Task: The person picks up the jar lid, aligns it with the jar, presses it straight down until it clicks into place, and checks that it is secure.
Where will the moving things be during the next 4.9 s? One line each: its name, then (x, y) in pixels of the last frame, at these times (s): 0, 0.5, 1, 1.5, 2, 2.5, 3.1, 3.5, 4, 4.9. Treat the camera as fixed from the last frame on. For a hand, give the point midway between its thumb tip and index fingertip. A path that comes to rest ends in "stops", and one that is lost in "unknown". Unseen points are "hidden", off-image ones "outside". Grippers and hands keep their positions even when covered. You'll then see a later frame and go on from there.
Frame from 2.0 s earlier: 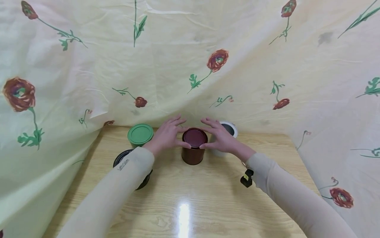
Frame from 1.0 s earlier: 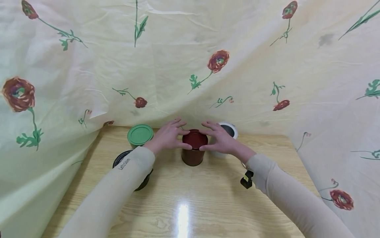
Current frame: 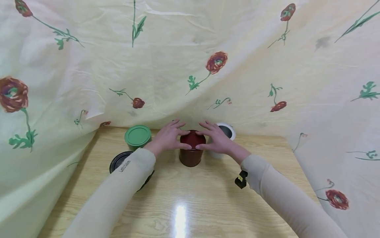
white round lid: hidden hidden hidden (249, 165) (249, 165) (249, 165) (249, 165) (250, 163) (250, 162) (242, 171)
left hand: (197, 140) (197, 140) (197, 140) (196, 138) (214, 145) (235, 165) (241, 173) (240, 174) stops
right hand: (203, 140) (203, 141) (203, 141) (208, 139) (234, 143) (252, 152) (260, 161) (262, 166) (259, 165) (253, 173)

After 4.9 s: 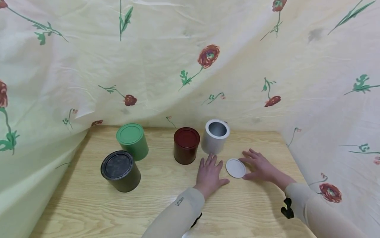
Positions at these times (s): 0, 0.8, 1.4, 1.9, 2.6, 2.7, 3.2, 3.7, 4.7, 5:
white round lid: (236, 168) (231, 172) (230, 173) (229, 176) (229, 171) (231, 170) (233, 160) (230, 147) (228, 125) (226, 123)
left hand: (232, 171) (232, 172) (232, 174) (231, 176) (232, 171) (233, 169) (234, 157) (230, 144) (225, 124) (224, 123)
right hand: (248, 169) (244, 173) (242, 175) (240, 177) (242, 173) (244, 171) (246, 159) (242, 146) (237, 127) (235, 126)

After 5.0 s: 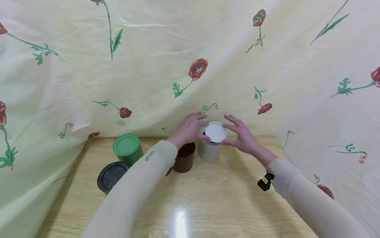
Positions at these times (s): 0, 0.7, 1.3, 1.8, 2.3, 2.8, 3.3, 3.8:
left hand: (216, 132) (215, 134) (215, 136) (216, 136) (216, 137) (215, 139) (214, 141) (214, 138)

